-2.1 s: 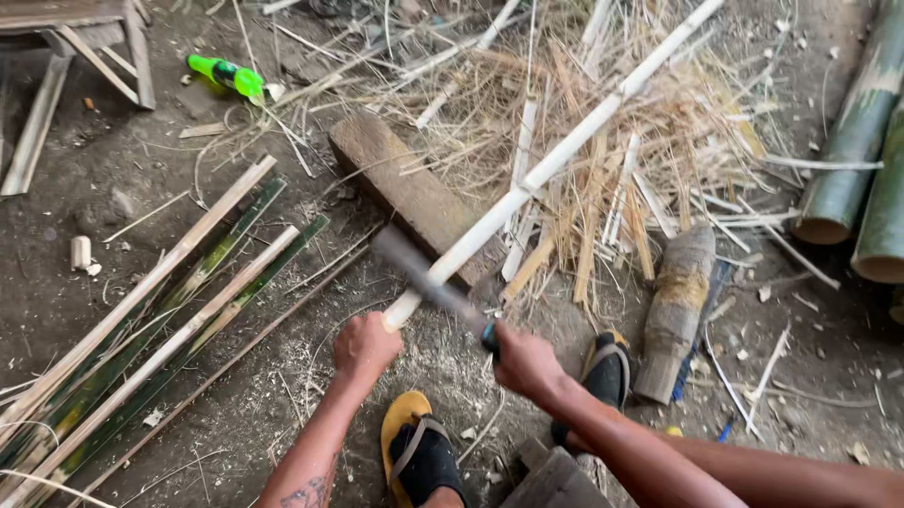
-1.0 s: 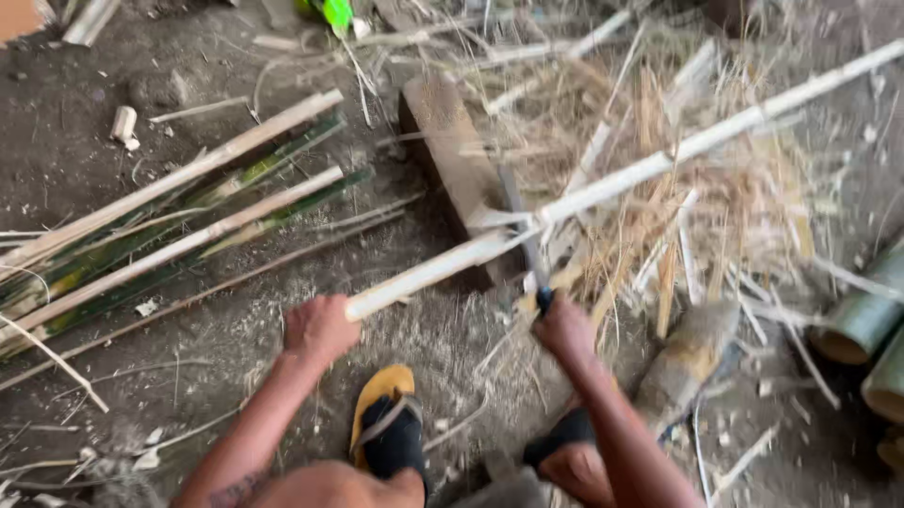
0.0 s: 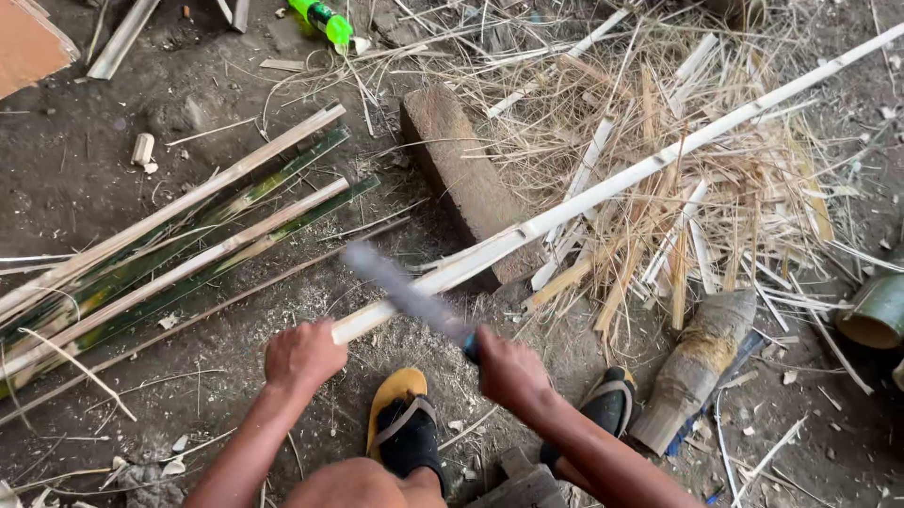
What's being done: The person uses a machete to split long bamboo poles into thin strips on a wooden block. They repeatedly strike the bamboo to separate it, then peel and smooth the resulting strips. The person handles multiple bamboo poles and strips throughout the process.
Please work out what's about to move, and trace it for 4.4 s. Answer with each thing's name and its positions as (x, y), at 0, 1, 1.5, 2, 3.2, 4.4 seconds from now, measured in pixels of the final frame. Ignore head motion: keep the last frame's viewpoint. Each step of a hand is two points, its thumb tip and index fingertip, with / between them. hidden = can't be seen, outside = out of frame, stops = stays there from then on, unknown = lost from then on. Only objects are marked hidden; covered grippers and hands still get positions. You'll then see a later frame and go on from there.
machete with dark handle: (421, 305) (526, 241) (578, 224) (517, 238) (538, 240) (584, 222)
long split bamboo strip: (607, 188) (527, 216) (505, 232) (471, 251) (471, 245) (463, 238)
left hand: (326, 344)/(318, 343) (302, 330)/(294, 324) (323, 321)/(307, 287) (345, 322)/(335, 316) (300, 322)/(289, 312) (332, 311)/(309, 282)
right hand: (505, 343)/(505, 335) (555, 303)/(563, 298) (596, 297)/(612, 277) (544, 319)/(552, 303) (579, 301)/(587, 287) (598, 289)/(612, 276)

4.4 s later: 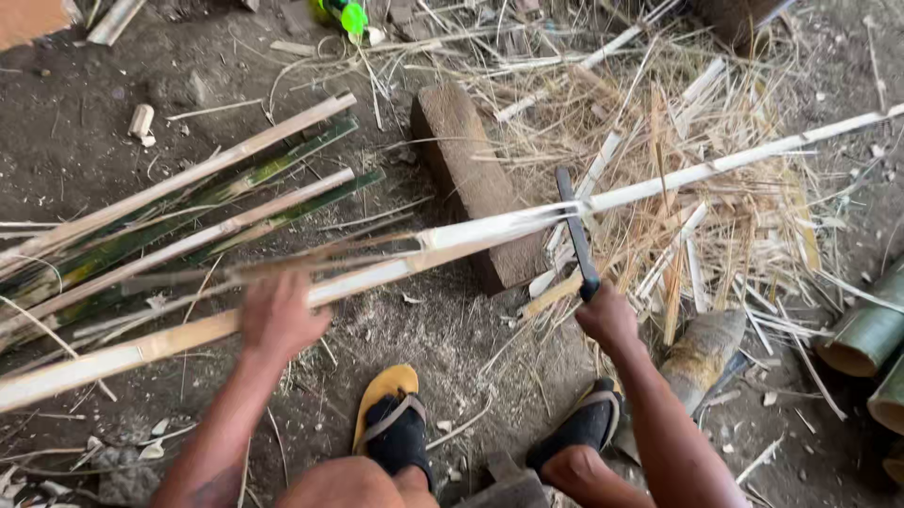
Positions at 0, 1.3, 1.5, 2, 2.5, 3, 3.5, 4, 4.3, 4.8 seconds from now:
machete with dark handle: (579, 240) (431, 314) (537, 251) (557, 241) (432, 303) (453, 305) (591, 244) (573, 271) (509, 274) (549, 268)
long split bamboo strip: (459, 248) (462, 273) (463, 263) (467, 258) (441, 284) (445, 273) (423, 270) (429, 300) (420, 288) (423, 290)
left hand: (321, 315)/(297, 284) (359, 297)/(344, 294) (321, 316)/(321, 318) (304, 316)/(290, 301) (373, 309)/(369, 304) (318, 313)/(307, 312) (407, 293)/(386, 268) (385, 311)/(366, 316) (347, 303)/(351, 294) (327, 337)/(313, 335)
right hand: (589, 307)/(603, 295) (508, 354)/(503, 339) (557, 327)/(568, 313) (583, 309)/(593, 297) (516, 345)/(513, 329) (530, 351)/(525, 327) (581, 320)/(595, 308) (569, 341)/(579, 324) (543, 334)/(546, 326) (567, 343)/(576, 325)

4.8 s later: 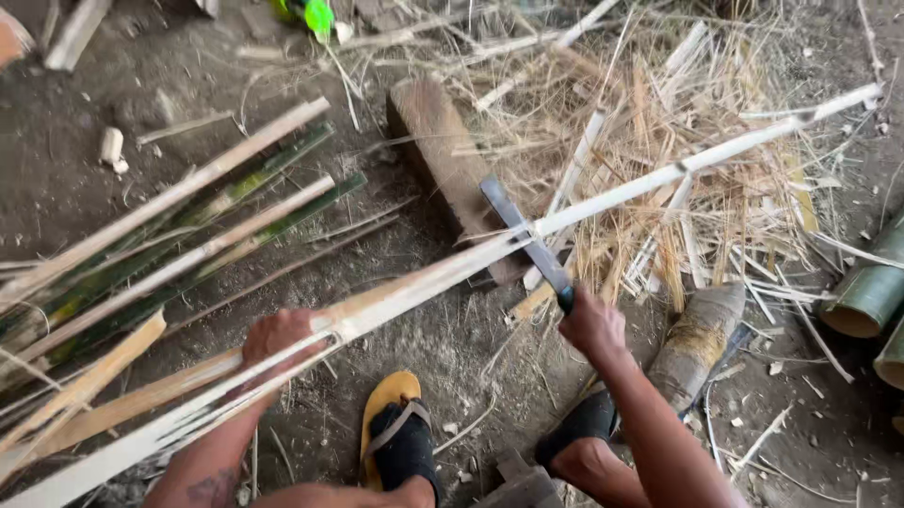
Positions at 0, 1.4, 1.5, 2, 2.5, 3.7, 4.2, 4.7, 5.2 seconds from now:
machete with dark handle: (533, 248) (580, 214) (541, 240) (447, 297) (520, 250) (605, 211) (568, 231) (536, 254) (465, 290)
long split bamboo strip: (410, 284) (412, 267) (398, 279) (379, 310) (383, 301) (362, 309) (372, 288) (379, 313) (388, 302)
left hand: (317, 340)/(303, 340) (386, 292)/(379, 275) (416, 277)/(409, 275) (372, 324)/(358, 322) (338, 334)/(326, 336) (292, 341)/(287, 330) (367, 299)/(361, 300) (367, 313)/(361, 309) (359, 320)/(356, 325)
right hand: (557, 321)/(565, 303) (576, 298)/(588, 288) (550, 316)/(558, 302) (531, 344)/(525, 324) (544, 325)/(548, 311) (616, 277)/(627, 269) (576, 315)/(580, 301) (563, 313)/(569, 305) (546, 338)/(540, 318)

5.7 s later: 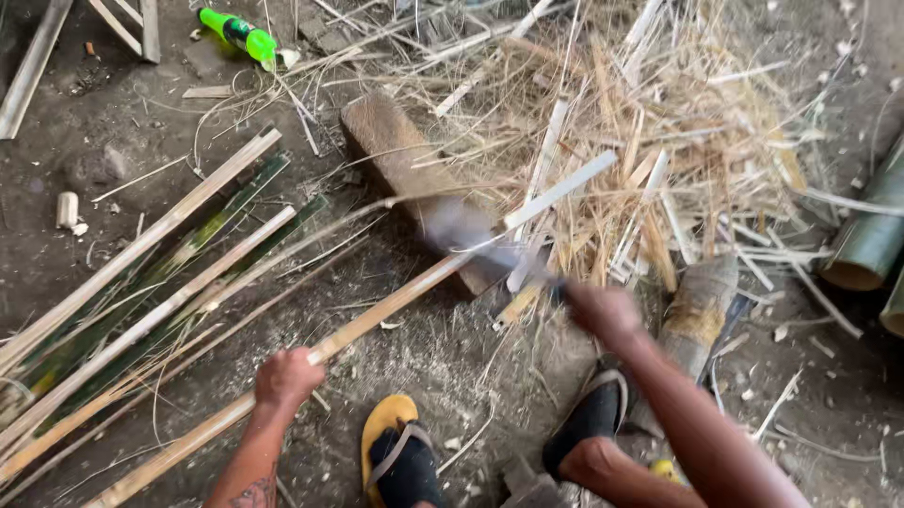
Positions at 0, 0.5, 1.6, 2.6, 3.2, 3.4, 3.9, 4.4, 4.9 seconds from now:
machete with dark handle: (506, 258) (634, 193) (502, 279) (493, 321) (501, 308) (530, 307) (490, 302) (482, 293) (480, 295)
long split bamboo strip: (353, 330) (362, 331) (242, 275) stops
flat peeled bamboo piece: hidden (516, 121) (517, 145) (561, 170) (572, 178) stops
long frayed bamboo peel: hidden (319, 267) (236, 330) (285, 320) (348, 276) (384, 300) (379, 307) (422, 286) (432, 290)
left hand: (318, 357)/(313, 361) (315, 374)/(308, 362) (395, 242)/(403, 243) (534, 132)/(518, 112) (362, 271)/(367, 269) (421, 277)/(414, 270) (391, 306)/(379, 304) (426, 288)/(421, 291) (422, 294)/(418, 296)
right hand: (577, 302)/(577, 293) (632, 275)/(643, 261) (483, 347)/(493, 330) (490, 360)/(484, 372) (493, 352)/(481, 355) (503, 346)/(502, 346) (485, 349)/(493, 363) (480, 349)/(489, 358) (477, 349)/(489, 353)

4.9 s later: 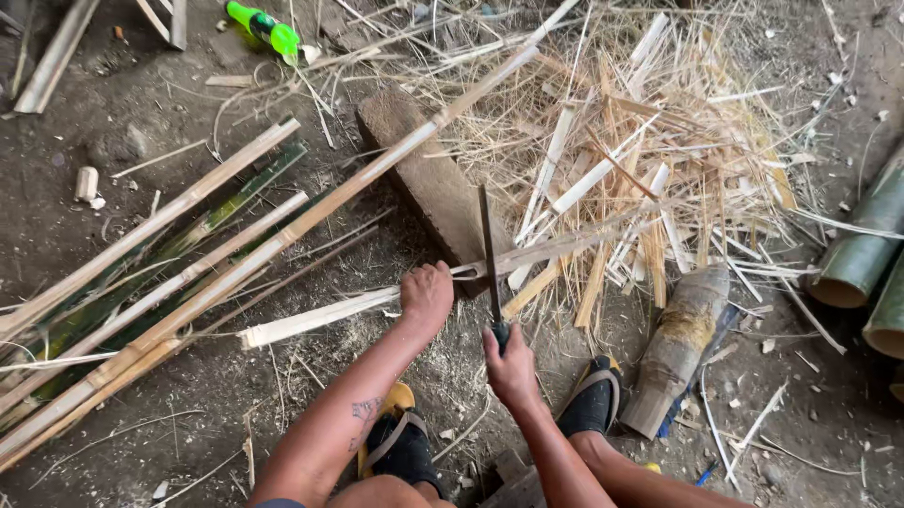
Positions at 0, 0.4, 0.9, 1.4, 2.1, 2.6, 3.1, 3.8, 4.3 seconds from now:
machete with dark handle: (493, 282) (544, 284) (477, 292) (459, 299) (497, 284) (580, 221) (645, 193) (563, 159) (384, 274)
long split bamboo strip: (287, 237) (287, 237) (287, 237) (287, 237) (287, 237) (287, 237) (287, 237) (287, 237) (249, 281)
pile of bamboo shavings: (636, 141) (636, 141) (636, 141) (636, 141) (636, 141) (634, 138) (709, 130) (734, 68) (709, 76)
long frayed bamboo peel: (445, 277) (404, 307) (404, 253) (357, 270) (502, 276) (574, 300) (609, 273) (612, 196) (612, 196)
left hand: (435, 281)/(432, 284) (468, 277)/(463, 267) (356, 261)/(351, 220) (217, 275)/(213, 276) (467, 202)/(464, 181) (446, 213)/(437, 153) (437, 243)/(434, 213) (450, 195)/(455, 171) (229, 330)/(199, 302)
right hand: (488, 334)/(500, 340) (527, 323)/(525, 333) (479, 334)/(478, 348) (459, 339)/(462, 354) (508, 320)/(502, 325) (568, 247)/(583, 251) (660, 225)/(672, 230) (555, 194)/(554, 202) (396, 342)/(406, 339)

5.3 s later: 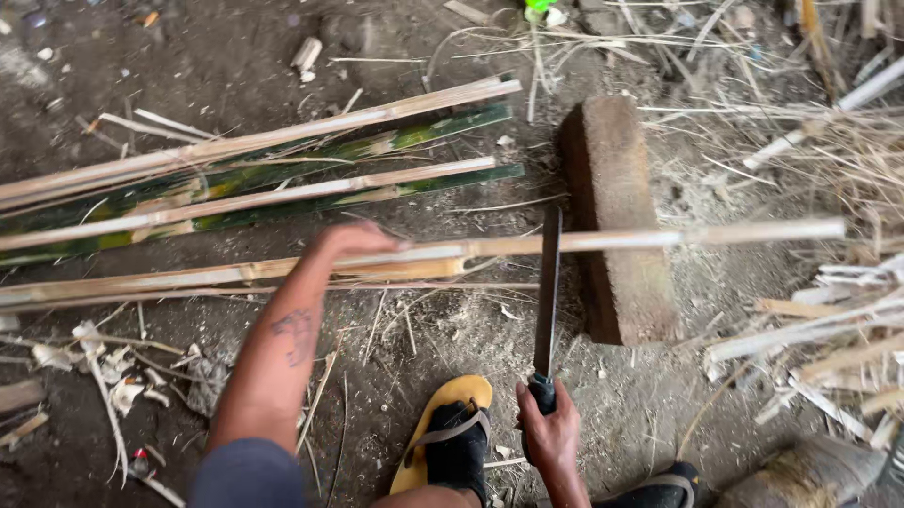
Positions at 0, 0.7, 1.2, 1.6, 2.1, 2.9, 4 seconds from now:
machete with dark handle: (547, 317) (554, 339) (600, 354) (656, 368) (666, 310) (655, 358) (643, 351)
long split bamboo strip: (424, 251) (424, 197) (424, 197) (424, 197) (444, 201) (542, 227) (610, 236)
short split bamboo peel: (424, 268) (438, 241) (635, 283) (764, 274) stops
left hand: (404, 250)/(389, 252) (423, 241)/(440, 210) (687, 259)/(688, 172) (432, 225)/(425, 177) (390, 226)/(391, 202) (467, 279)/(465, 217) (493, 248)/(485, 247)
right hand: (523, 388)/(530, 397) (528, 403)/(535, 406) (555, 397)/(554, 405) (617, 395)/(611, 403) (609, 361)/(615, 369) (624, 396)/(621, 399) (604, 378)/(600, 386)

